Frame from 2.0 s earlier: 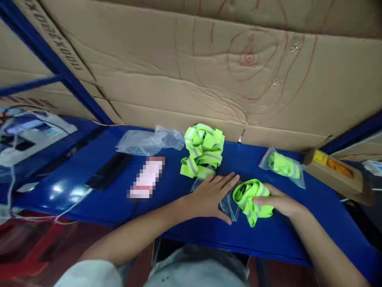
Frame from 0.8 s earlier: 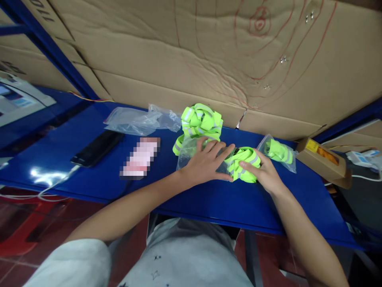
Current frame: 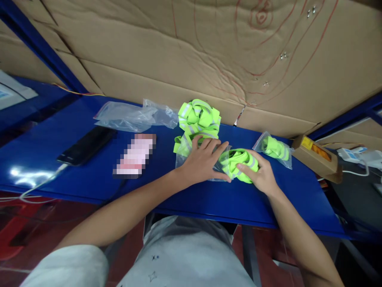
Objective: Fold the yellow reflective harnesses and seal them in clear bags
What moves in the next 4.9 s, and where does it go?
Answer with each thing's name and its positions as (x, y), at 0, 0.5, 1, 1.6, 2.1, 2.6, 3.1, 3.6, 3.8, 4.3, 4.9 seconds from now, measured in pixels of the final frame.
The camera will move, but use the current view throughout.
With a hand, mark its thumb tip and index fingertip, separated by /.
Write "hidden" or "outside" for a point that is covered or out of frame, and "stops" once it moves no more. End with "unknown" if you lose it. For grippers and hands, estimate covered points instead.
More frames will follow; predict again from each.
yellow reflective harness: (240, 164) (235, 182) (230, 177) (225, 181) (225, 177) (220, 175) (219, 180) (220, 179) (219, 166) (219, 171) (218, 173)
clear zip bag: (203, 163) (203, 178) (199, 173) (196, 170) (197, 170) (193, 168) (192, 172) (197, 174) (196, 166) (196, 170) (196, 170)
left hand: (231, 183)/(226, 143) (231, 194)/(225, 165) (220, 201)/(229, 157) (212, 189)/(232, 156) (214, 192)/(222, 158) (213, 191)/(221, 162) (213, 195)/(223, 165) (227, 197)/(222, 171) (220, 178)/(224, 153) (219, 180)/(223, 162) (220, 182)/(222, 164)
right hand: (234, 164)/(237, 154) (230, 176)/(222, 172) (228, 170)/(226, 163) (224, 175)/(216, 164) (226, 171)/(223, 162) (223, 184)/(216, 165) (218, 196)/(216, 183) (214, 191)/(221, 172) (220, 178)/(219, 165) (218, 179)/(218, 167) (217, 180)/(218, 167)

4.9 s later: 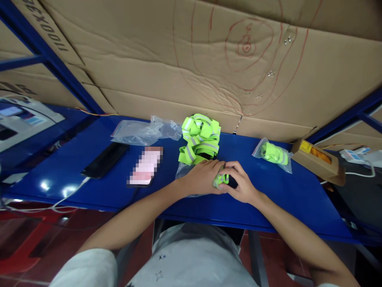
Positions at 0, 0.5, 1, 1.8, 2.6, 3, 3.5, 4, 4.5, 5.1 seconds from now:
yellow reflective harness: (220, 179) (221, 178) (218, 169) (218, 171) (204, 197) (210, 193) (211, 194) (210, 199) (218, 196) (240, 195)
clear zip bag: (200, 178) (200, 178) (199, 184) (198, 184) (205, 197) (211, 192) (212, 192) (214, 195) (221, 193) (240, 191)
left hand: (222, 188)/(223, 170) (221, 187)/(224, 170) (229, 184)/(225, 157) (225, 188)/(225, 160) (232, 201)/(232, 167) (229, 181)/(230, 163) (229, 180)/(230, 167) (221, 183)/(218, 174) (223, 171)/(224, 173) (230, 182)/(234, 179)
right hand: (219, 186)/(220, 174) (218, 185)/(219, 173) (221, 189)/(219, 166) (223, 184)/(222, 167) (224, 180)/(221, 180) (228, 171)/(227, 172) (229, 171)/(226, 172) (238, 186)/(238, 187) (245, 172)/(247, 184) (251, 164)/(255, 175)

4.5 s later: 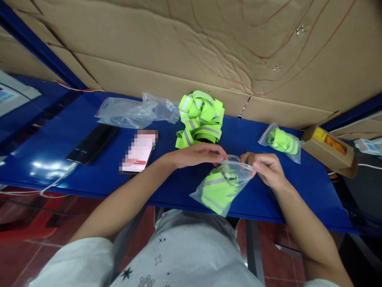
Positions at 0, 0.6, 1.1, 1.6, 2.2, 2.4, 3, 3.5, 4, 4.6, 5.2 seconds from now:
yellow reflective harness: (220, 190) (244, 189) (243, 192) (243, 187) (231, 186) (233, 184) (224, 178) (217, 186) (213, 183) (216, 178) (215, 178)
clear zip bag: (223, 186) (245, 185) (243, 188) (244, 182) (232, 182) (234, 179) (224, 173) (219, 180) (215, 177) (218, 172) (216, 172)
left hand: (227, 163)/(227, 164) (233, 175)/(237, 171) (231, 171)/(227, 171) (233, 169)/(231, 166) (230, 154)/(227, 154) (226, 158)/(220, 157) (223, 149)/(217, 136) (226, 150)/(223, 142) (225, 149)/(222, 143) (224, 149)/(225, 142) (227, 150)/(225, 144)
right hand: (253, 164)/(252, 176) (261, 155)/(263, 167) (255, 155)/(259, 167) (270, 157)/(263, 166) (247, 161)/(250, 166) (244, 158)/(248, 162) (244, 160)/(245, 163) (246, 179)/(243, 179) (240, 166)/(242, 171) (238, 158)/(238, 152) (236, 158)/(235, 154)

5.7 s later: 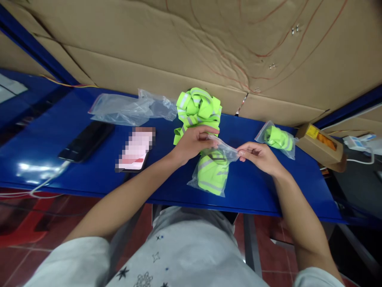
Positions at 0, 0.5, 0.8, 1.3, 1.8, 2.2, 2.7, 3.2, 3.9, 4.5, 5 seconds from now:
yellow reflective harness: (213, 172) (212, 170) (212, 169) (215, 169) (215, 171) (216, 177) (216, 178) (240, 180) (257, 130) (255, 131) (261, 125)
clear zip bag: (214, 167) (213, 164) (214, 164) (215, 162) (215, 165) (216, 172) (216, 173) (240, 175) (258, 128) (257, 129) (263, 124)
left hand: (221, 144)/(219, 135) (219, 140)/(216, 131) (221, 141)/(215, 134) (219, 135)/(212, 126) (224, 143)/(218, 131) (225, 147)/(222, 140) (228, 151)/(224, 142) (233, 149)/(241, 124) (193, 119)/(199, 112) (195, 125)/(200, 118) (200, 132)/(204, 126)
right hand: (238, 154)/(236, 153) (236, 152)/(238, 154) (235, 152)/(234, 154) (238, 150)/(241, 153) (235, 153)/(236, 156) (232, 153)/(232, 156) (227, 155)/(228, 154) (242, 152)/(244, 154) (258, 131)/(259, 127) (256, 133)/(256, 130) (230, 125)/(232, 121)

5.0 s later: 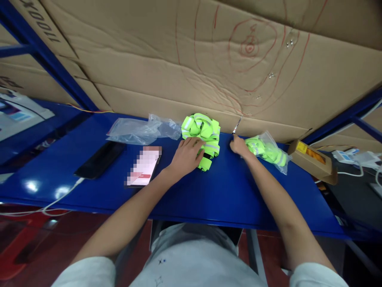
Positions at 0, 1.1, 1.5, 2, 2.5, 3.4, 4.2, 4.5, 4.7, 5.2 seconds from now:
yellow reflective harness: (206, 154) (212, 151) (215, 156) (216, 155) (211, 155) (215, 158) (209, 160) (210, 163) (209, 162) (208, 167)
left hand: (202, 151)/(205, 145) (203, 152)/(206, 143) (204, 153)/(210, 149) (200, 154)/(204, 142) (199, 156)/(206, 145) (200, 157)/(206, 146) (199, 157)/(206, 146) (199, 158)/(207, 146) (205, 146)/(204, 143) (210, 157)/(210, 153)
right hand: (228, 143)/(229, 139) (223, 146)/(219, 141) (215, 158)/(217, 157) (226, 153)/(227, 160) (224, 154)/(225, 160) (224, 157)/(223, 161) (224, 157)/(223, 161) (224, 157)/(223, 161) (227, 155)/(225, 157) (218, 164)/(216, 154)

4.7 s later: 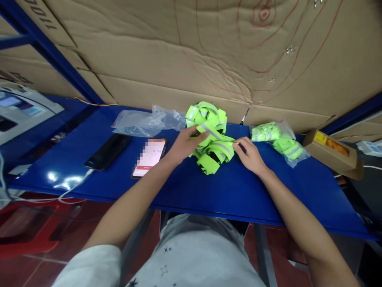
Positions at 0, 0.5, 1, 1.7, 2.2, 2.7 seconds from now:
left hand: (210, 135)/(209, 132) (215, 148)/(215, 143) (211, 156)/(217, 145) (225, 161)/(222, 146) (218, 162)/(218, 155) (213, 160)/(212, 156)
right hand: (234, 145)/(232, 147) (224, 155)/(222, 145) (223, 157)/(217, 150) (234, 153)/(229, 151) (217, 168)/(216, 147) (227, 163)/(225, 151)

